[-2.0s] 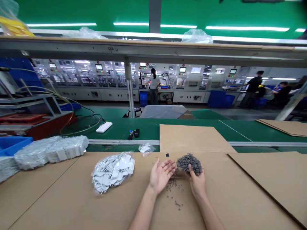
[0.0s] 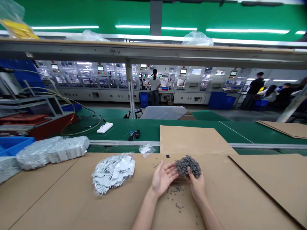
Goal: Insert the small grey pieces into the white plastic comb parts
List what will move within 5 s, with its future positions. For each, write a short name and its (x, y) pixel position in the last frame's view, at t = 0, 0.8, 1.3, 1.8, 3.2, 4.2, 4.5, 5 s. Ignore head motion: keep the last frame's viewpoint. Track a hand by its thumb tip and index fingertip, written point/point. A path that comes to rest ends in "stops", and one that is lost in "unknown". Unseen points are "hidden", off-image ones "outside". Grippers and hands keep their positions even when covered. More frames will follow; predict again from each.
large clump of small grey pieces: (193, 165) (199, 165) (216, 167) (213, 174) (198, 165) stops
left hand: (163, 161)/(173, 163) (151, 159)/(156, 158) (167, 170)/(162, 160) (178, 161)/(178, 155) (179, 176)/(178, 174) (180, 174)/(179, 175) (179, 174)/(178, 174) (179, 173)/(177, 173)

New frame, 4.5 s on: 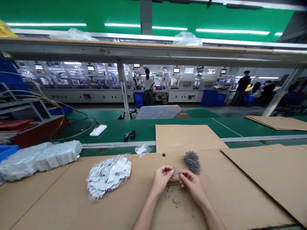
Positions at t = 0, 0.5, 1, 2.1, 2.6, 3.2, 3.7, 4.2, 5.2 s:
small cluster of grey pieces: (177, 176) (177, 174) (177, 176) (172, 172) (177, 174) (178, 174) (178, 175) (178, 175) hidden
left hand: (175, 171)/(174, 171) (174, 171)/(172, 171) (175, 171)/(174, 172) (171, 169)/(169, 170) (176, 173)/(174, 173) (176, 173)/(174, 172) (178, 175)/(180, 175) (175, 173)/(176, 175) (154, 166)/(154, 171)
right hand: (181, 176)/(180, 174) (183, 174)/(180, 173) (181, 176)/(181, 174) (187, 173)/(186, 171) (180, 175)/(180, 173) (181, 174)/(181, 172) (181, 174)/(180, 173) (181, 174)/(181, 173) (195, 174)/(194, 172)

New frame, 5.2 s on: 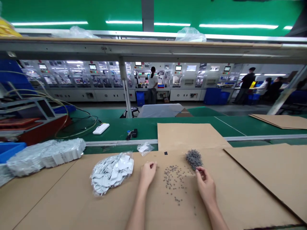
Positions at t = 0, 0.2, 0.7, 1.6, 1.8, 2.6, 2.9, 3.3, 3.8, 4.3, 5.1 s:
handful of white plastic comb parts: hidden hidden hidden hidden hidden (101, 177) (133, 205) (153, 224) (156, 223) (154, 225) (154, 225)
left hand: (155, 164)/(156, 169) (149, 172)/(150, 176) (115, 173)/(117, 166) (121, 170)/(126, 159) (119, 167)/(126, 158) (103, 176)/(103, 171) (128, 208)/(131, 199) outside/(155, 205) (162, 227)/(159, 221) (159, 227)/(162, 212) (160, 229)/(162, 214)
right hand: (197, 172)/(196, 171) (197, 193)/(194, 189) (198, 207)/(195, 205) (196, 201)/(195, 199) (195, 201)/(195, 199) (198, 199)/(198, 194) (163, 228)/(165, 203) (151, 227)/(148, 217) outside/(160, 219) (162, 221)/(151, 213) (162, 225)/(154, 219)

